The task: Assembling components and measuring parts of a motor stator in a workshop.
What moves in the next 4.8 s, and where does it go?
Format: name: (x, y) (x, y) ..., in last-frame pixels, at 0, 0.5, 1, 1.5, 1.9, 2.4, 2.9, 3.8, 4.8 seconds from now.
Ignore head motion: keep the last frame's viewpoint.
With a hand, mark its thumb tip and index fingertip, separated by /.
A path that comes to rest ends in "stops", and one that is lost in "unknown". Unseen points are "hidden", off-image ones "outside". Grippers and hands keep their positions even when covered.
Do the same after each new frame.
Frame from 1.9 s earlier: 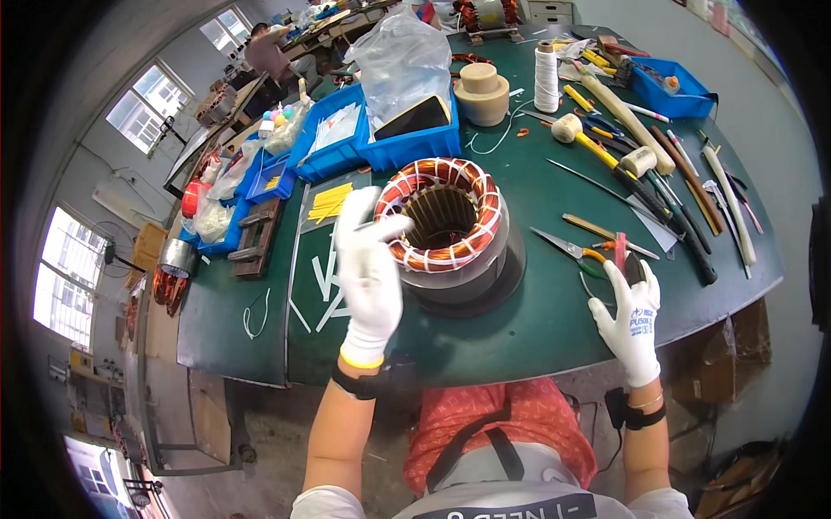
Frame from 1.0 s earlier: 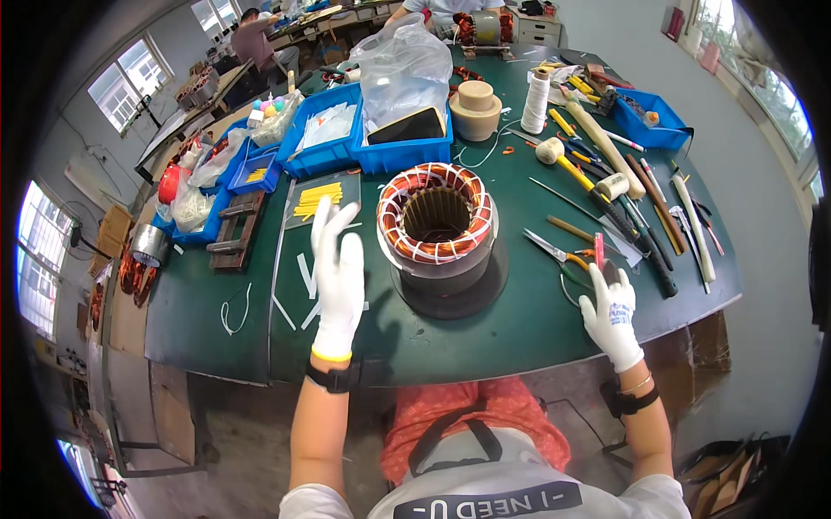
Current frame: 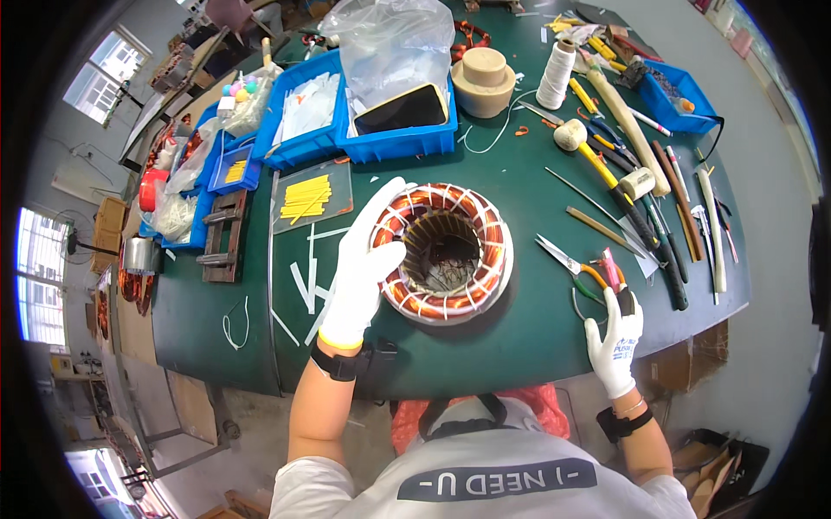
motor stator with laced copper windings: (443, 253) (394, 132) (394, 132) (456, 259) (456, 254) (456, 256) (467, 256) (463, 276) (477, 266)
mallet with yellow and black handle: (602, 170) (602, 170) (602, 170) (602, 170) (614, 169) (582, 69) (581, 154) (483, 325) (743, 142)
left hand: (402, 249)/(403, 191) (384, 231)/(365, 166) unknown
right hand: (593, 324)/(611, 289) (587, 356)/(620, 318) (576, 389)/(610, 338) (642, 237)/(642, 224) (637, 221)/(640, 206) (657, 276)/(645, 209) (600, 385)/(620, 284) (554, 476)/(534, 385) (701, 362)/(714, 247)

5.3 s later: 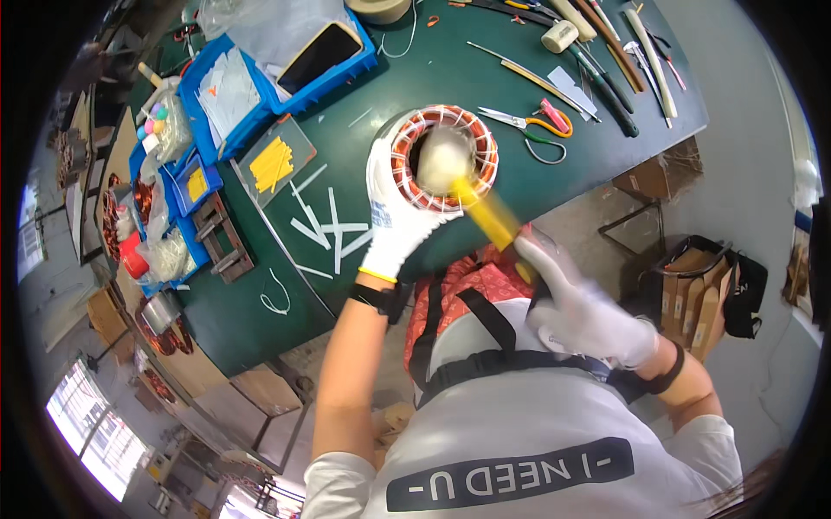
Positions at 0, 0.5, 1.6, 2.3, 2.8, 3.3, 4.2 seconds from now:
motor stator with laced copper windings: (443, 157) (427, 164) (436, 159) (428, 162) (439, 155) (428, 160) (416, 154)
mallet with yellow and black handle: (486, 208) (477, 207) (478, 199) (673, 24) (520, 100) (456, 213) (553, 66)
left hand: (464, 204)/(399, 134) (461, 204)/(370, 174) (456, 206)/(374, 149) (447, 212)/(368, 147) (465, 203)/(384, 145) (463, 203)/(372, 167) (396, 156)/(351, 117)
right hand: (557, 291)/(540, 209) (602, 300)/(533, 242) (585, 253)/(565, 180) (655, 136)/(656, 55) (590, 226)/(566, 164) (552, 326)/(520, 249) (594, 142)/(590, 93)

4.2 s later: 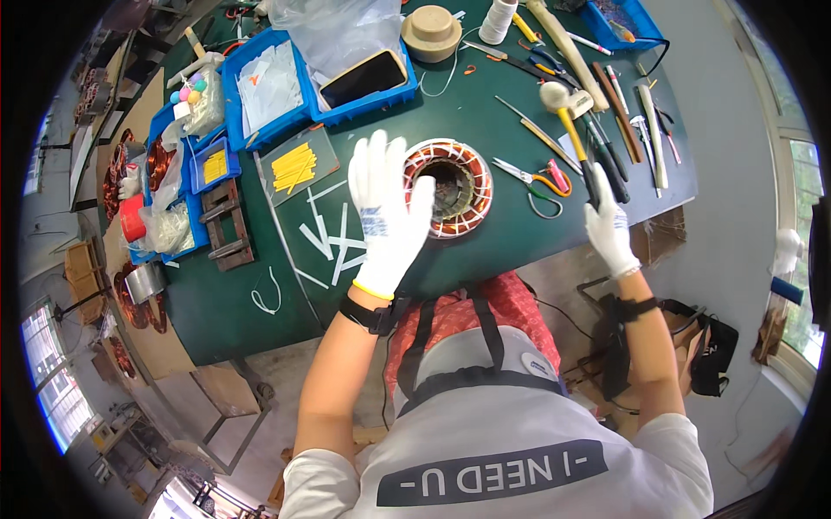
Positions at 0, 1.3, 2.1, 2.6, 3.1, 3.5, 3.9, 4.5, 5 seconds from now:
mallet with yellow and black handle: (573, 135) (509, 124) stops
scissors with orange and green handles: (530, 179) (534, 174) (606, 207) (565, 216) (450, 236) (400, 216) (369, 191) (371, 193) (359, 202)
left hand: (426, 185)/(398, 141) (408, 192)/(389, 169) (417, 186)/(398, 162) (426, 175)/(414, 147) (431, 187)/(415, 158) stops
right hand: (592, 206)/(598, 162) (546, 198)/(546, 180) (610, 235)/(613, 223) (592, 235)/(603, 214) (563, 222)/(560, 187) (538, 200)/(529, 166) (527, 185)/(520, 160) (514, 183)/(515, 162) (510, 177)/(513, 156)

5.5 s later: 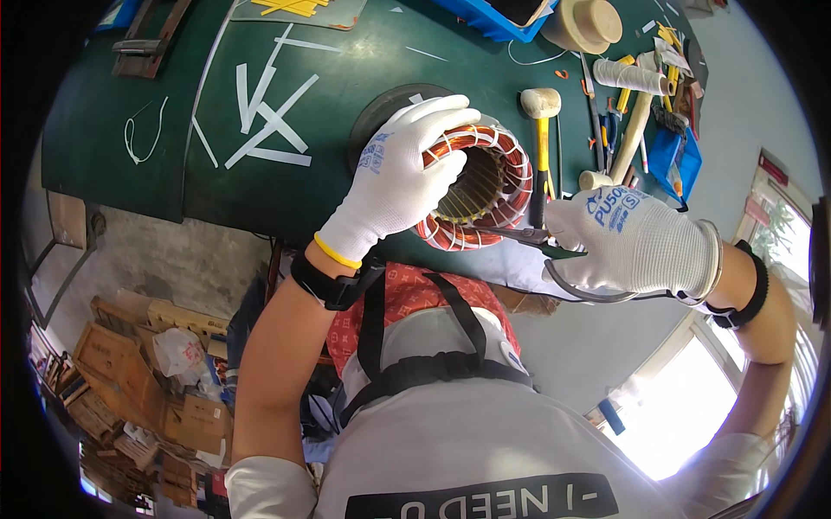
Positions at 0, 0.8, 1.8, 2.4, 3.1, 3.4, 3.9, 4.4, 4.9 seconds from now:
motor stator with laced copper windings: (473, 184) (472, 185) (470, 185) (467, 176) (464, 165) (468, 168) stops
scissors with orange and green handles: (535, 237) (532, 241) (528, 245) (611, 232) (594, 257) (554, 236) (538, 204) (540, 204) (549, 203)
left hand: (446, 158)/(470, 118) (448, 156)/(468, 117) (452, 155)/(466, 120) (443, 159)/(449, 117) (453, 130)/(478, 95) stops
right hand: (567, 267)/(553, 218) (559, 271)/(559, 233) (549, 279)/(555, 242) (600, 277)/(620, 262) (594, 293)/(611, 270) (573, 262)/(592, 229) (579, 226)/(585, 186) (580, 216)/(571, 182) (583, 230)/(582, 180)

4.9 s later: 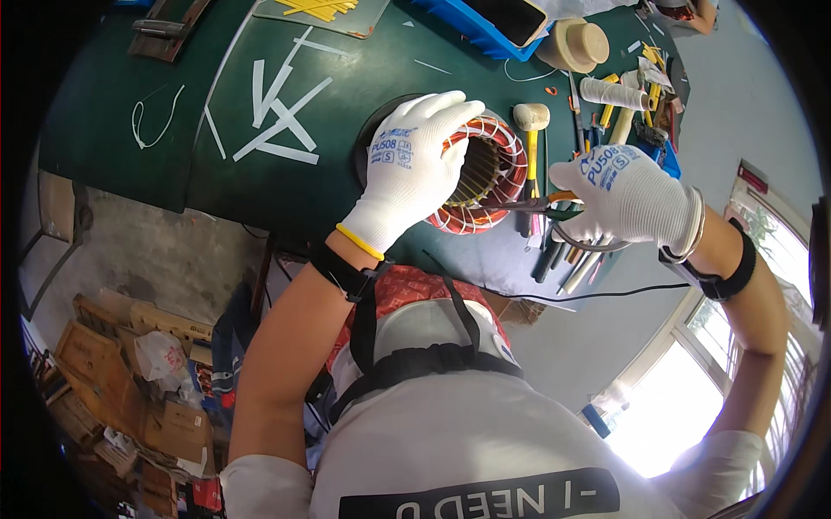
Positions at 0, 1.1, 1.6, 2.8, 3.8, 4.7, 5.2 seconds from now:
motor stator with laced copper windings: (474, 173) (476, 173) (475, 173) (472, 173) (452, 154) (452, 162) (444, 166)
scissors with orange and green handles: (540, 205) (540, 213) (539, 202) (534, 214) (538, 288) (527, 267) (508, 263)
left hand: (456, 140)/(478, 106) (457, 142)/(474, 108) (454, 141)/(472, 106) (452, 141)/(470, 107) (450, 183)/(443, 181) (448, 131)/(470, 97) (433, 130)/(430, 79)
right hand: (571, 228)/(570, 185) (568, 240)/(565, 189) (570, 223)/(571, 181) (558, 239)/(562, 197) (526, 308)/(546, 308) (515, 300)/(542, 286) (503, 296)/(533, 269)

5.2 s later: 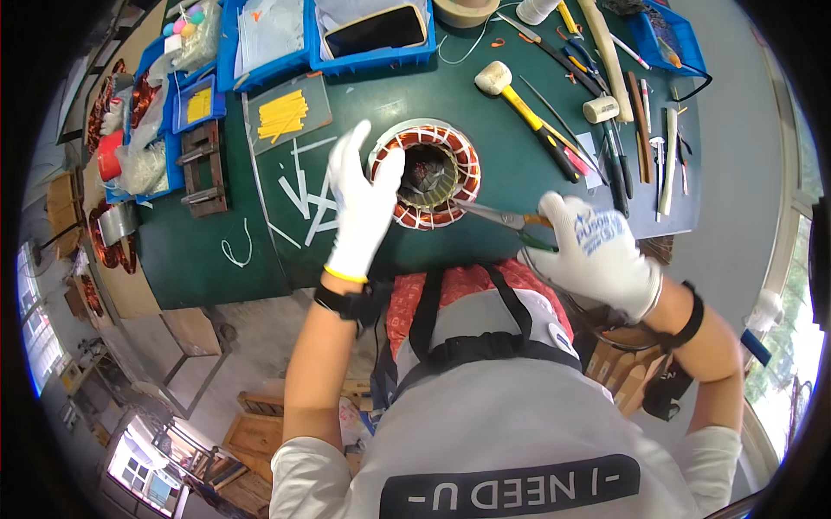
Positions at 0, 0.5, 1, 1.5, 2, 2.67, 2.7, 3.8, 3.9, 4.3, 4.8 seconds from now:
scissors with orange and green handles: (517, 222) (488, 192) (493, 185) (505, 188) (502, 189) (500, 186) (503, 176) (539, 262) (532, 261) (532, 270) (534, 273)
left hand: (396, 158)/(366, 127) (407, 164)/(400, 138) (412, 163)/(401, 139) (410, 166)/(401, 140) (407, 165)/(399, 141) (409, 169)/(395, 144) (407, 170)/(392, 145) (436, 194)/(432, 195) (433, 196)/(430, 195) (429, 205)/(435, 196) (427, 197)/(423, 193)
right hand: (528, 255)/(548, 215) (520, 195)/(522, 160) (516, 194)/(518, 153) (533, 201)/(522, 158) (528, 201)/(518, 160) (523, 207)/(532, 162) (525, 202)/(536, 157) (533, 286)/(552, 274) (528, 287)/(548, 275) (529, 292)/(546, 284) (531, 295)/(548, 288)

